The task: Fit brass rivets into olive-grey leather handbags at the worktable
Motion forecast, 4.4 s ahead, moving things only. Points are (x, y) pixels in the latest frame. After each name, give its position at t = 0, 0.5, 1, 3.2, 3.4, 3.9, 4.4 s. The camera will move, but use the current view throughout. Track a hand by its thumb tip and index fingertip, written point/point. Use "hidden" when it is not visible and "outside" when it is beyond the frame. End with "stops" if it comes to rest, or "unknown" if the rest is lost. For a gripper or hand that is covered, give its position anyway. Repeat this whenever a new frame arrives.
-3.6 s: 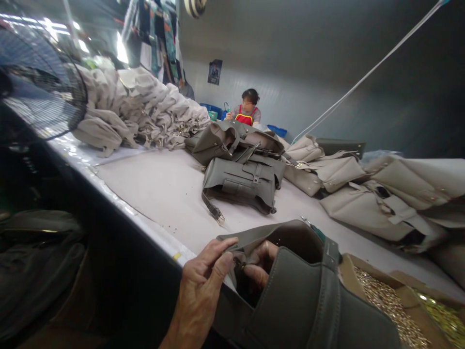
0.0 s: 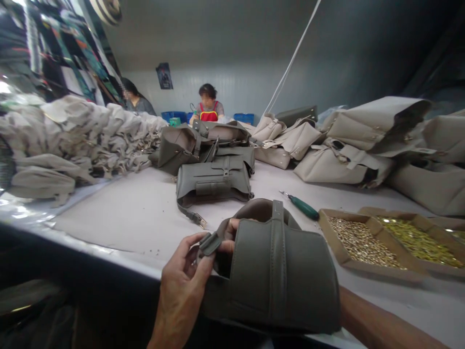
green-handled screwdriver: (303, 207) (303, 207) hidden hidden (333, 249) (339, 251) (326, 245)

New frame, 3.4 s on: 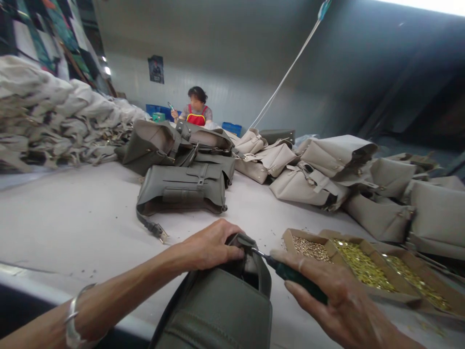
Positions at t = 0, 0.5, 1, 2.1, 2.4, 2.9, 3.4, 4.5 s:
olive-grey leather handbag: (220, 305) (224, 302) (225, 311) (218, 320) (218, 319) (221, 314) (217, 339) (220, 315)
green-handled screwdriver: (292, 275) (299, 277) (288, 271) (281, 290) (277, 289) (269, 285) (258, 283) (252, 283)
left hand: (243, 255)/(249, 252) (244, 258)/(246, 257) (240, 260)/(243, 264) (241, 257)/(248, 257) (242, 257)/(249, 261) (237, 250)/(243, 260) (237, 253)/(237, 262) (240, 240)/(242, 240)
right hand: (296, 275)/(273, 256) (294, 257)/(272, 257) (290, 278)/(273, 273) (296, 298)/(271, 273) (291, 301)/(268, 274) (277, 298)/(262, 271) (265, 297)/(255, 276) (260, 293)/(257, 263)

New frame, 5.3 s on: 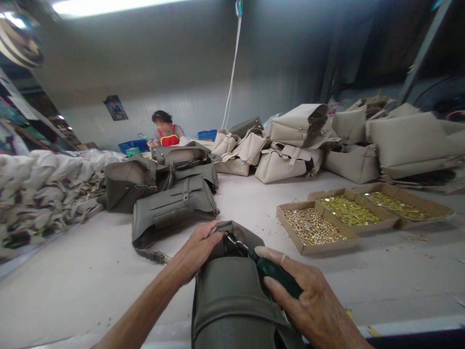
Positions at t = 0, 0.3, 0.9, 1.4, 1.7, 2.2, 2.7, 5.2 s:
olive-grey leather handbag: (232, 293) (231, 291) (231, 300) (230, 302) (227, 300) (235, 297) (236, 302) (240, 289)
green-handled screwdriver: (270, 269) (266, 271) (256, 267) (260, 266) (254, 273) (274, 288) (269, 276) (233, 240)
left hand: (227, 233)/(236, 229) (226, 234)/(231, 239) (227, 227)/(230, 220) (223, 224)/(228, 221) (221, 225)/(226, 221) (219, 224)/(226, 221) (221, 225)/(229, 222) (219, 221)/(225, 236)
right hand: (270, 275)/(256, 253) (267, 273)/(250, 251) (268, 274)/(248, 254) (262, 283)/(241, 254) (257, 280)/(246, 253) (250, 278)/(238, 270) (252, 280)/(239, 272) (253, 268)/(237, 248)

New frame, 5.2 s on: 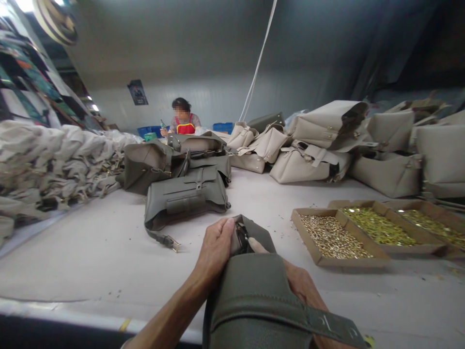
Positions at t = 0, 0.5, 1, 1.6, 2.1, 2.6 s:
olive-grey leather handbag: (251, 293) (252, 298) (246, 296) (217, 286) (252, 278) (197, 305)
green-handled screwdriver: (247, 239) (243, 241) (260, 257) (324, 297) (331, 300) (343, 304)
left hand: (234, 217)/(238, 233) (233, 220)/(242, 224) (238, 230)/(240, 216) (250, 207)/(256, 196) (267, 218)/(290, 213) (262, 281)/(256, 293)
right hand: (265, 272)/(248, 247) (259, 274)/(248, 238) (270, 283)/(256, 249) (322, 301)/(310, 275) (306, 271)/(308, 240) (263, 295)/(254, 240)

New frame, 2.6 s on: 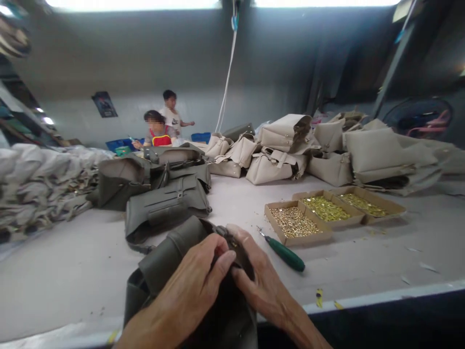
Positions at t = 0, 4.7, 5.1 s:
olive-grey leather handbag: (185, 281) hidden (207, 250)
right hand: (238, 268)/(229, 228) (299, 220)/(296, 223) (294, 216)/(294, 220)

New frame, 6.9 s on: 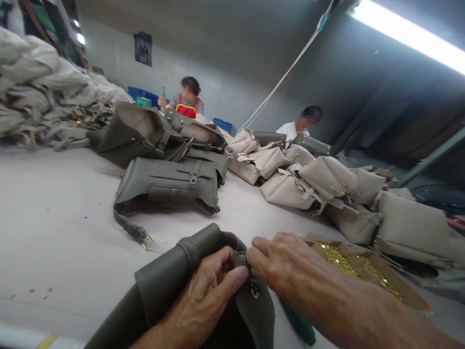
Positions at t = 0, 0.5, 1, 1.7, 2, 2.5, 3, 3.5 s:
olive-grey leather handbag: (193, 296) (190, 295) (198, 293) stops
left hand: (249, 265)/(238, 278) (243, 261)/(239, 278) (246, 259)/(241, 272) (244, 259)/(241, 270) (243, 258)/(237, 255) (243, 258)/(240, 263) (238, 258)/(232, 249) (241, 258)/(232, 245)
right hand: (264, 277)/(266, 294) (246, 262)/(253, 264) (248, 255)/(250, 264) (252, 257)/(250, 265) (247, 258)/(252, 267) (250, 260)/(254, 244) (246, 258)/(252, 268) (252, 261)/(252, 251)

